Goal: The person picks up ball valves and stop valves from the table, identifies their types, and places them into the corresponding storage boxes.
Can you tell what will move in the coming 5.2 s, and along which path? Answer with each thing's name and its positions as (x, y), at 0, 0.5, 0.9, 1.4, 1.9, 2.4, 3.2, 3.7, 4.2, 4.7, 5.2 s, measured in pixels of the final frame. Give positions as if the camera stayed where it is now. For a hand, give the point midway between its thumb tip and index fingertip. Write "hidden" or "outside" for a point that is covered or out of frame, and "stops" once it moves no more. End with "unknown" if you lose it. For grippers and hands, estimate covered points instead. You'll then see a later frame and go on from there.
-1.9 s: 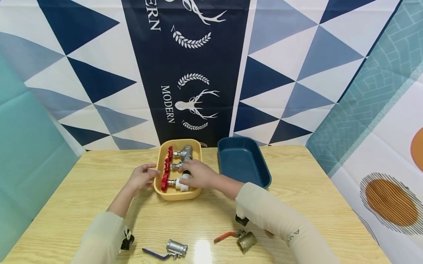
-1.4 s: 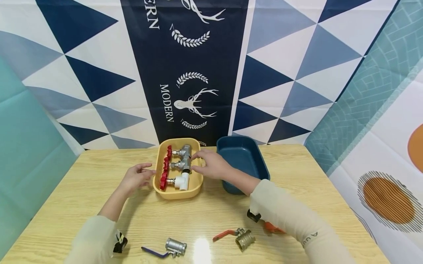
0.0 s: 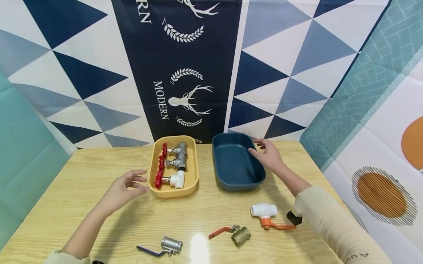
silver ball valve with blue lever: (170, 246) (170, 246) (170, 246) (170, 246) (171, 245) (171, 246) (174, 241) (177, 223) (181, 207) (190, 189) (197, 176)
left hand: (155, 180) (172, 197) (183, 219) (185, 240) (181, 251) (178, 250) (185, 245) (189, 228) (193, 209) (202, 191) (209, 178)

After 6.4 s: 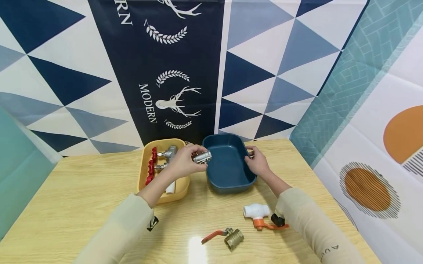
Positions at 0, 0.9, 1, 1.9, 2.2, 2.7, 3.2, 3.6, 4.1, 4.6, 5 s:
silver ball valve with blue lever: (202, 158) (210, 146) (212, 144) (217, 141) (219, 142) (223, 142) (227, 141) (229, 139) (230, 139) (229, 142) (228, 144)
left hand: (214, 160) (220, 149) (221, 147) (227, 145) (228, 145) (232, 146) (235, 145) (238, 142) (240, 142) (238, 145) (236, 147)

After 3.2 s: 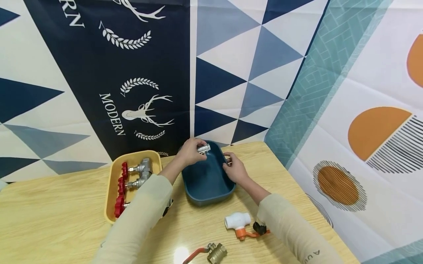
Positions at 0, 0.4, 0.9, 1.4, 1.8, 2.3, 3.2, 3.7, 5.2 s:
silver ball valve with blue lever: (204, 149) (205, 146) (207, 147) (206, 149) (205, 151) (205, 153) (206, 158) stops
left hand: (213, 152) (215, 149) (217, 148) (215, 151) (214, 154) (213, 155) (213, 161) (213, 161) (218, 154)

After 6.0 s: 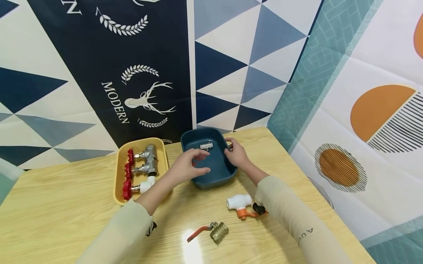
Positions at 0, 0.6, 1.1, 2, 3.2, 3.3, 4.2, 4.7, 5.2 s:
brass ball valve with red lever: (218, 232) (218, 232) (218, 232) (218, 232) (218, 230) (217, 230) (207, 201) (204, 189) (204, 179)
left hand: (217, 162) (211, 174) (213, 195) (222, 221) (223, 234) (223, 234) (215, 202) (212, 190) (213, 180)

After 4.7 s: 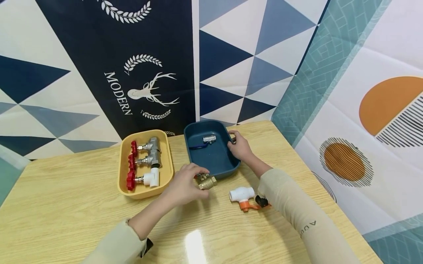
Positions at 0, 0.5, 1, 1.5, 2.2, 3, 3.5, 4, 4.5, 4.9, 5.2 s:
brass ball valve with red lever: (207, 182) (207, 173) (209, 164) (209, 156) (211, 152) (216, 147) stops
left hand: (216, 184) (217, 174) (217, 165) (217, 158) (218, 153) (225, 147) stops

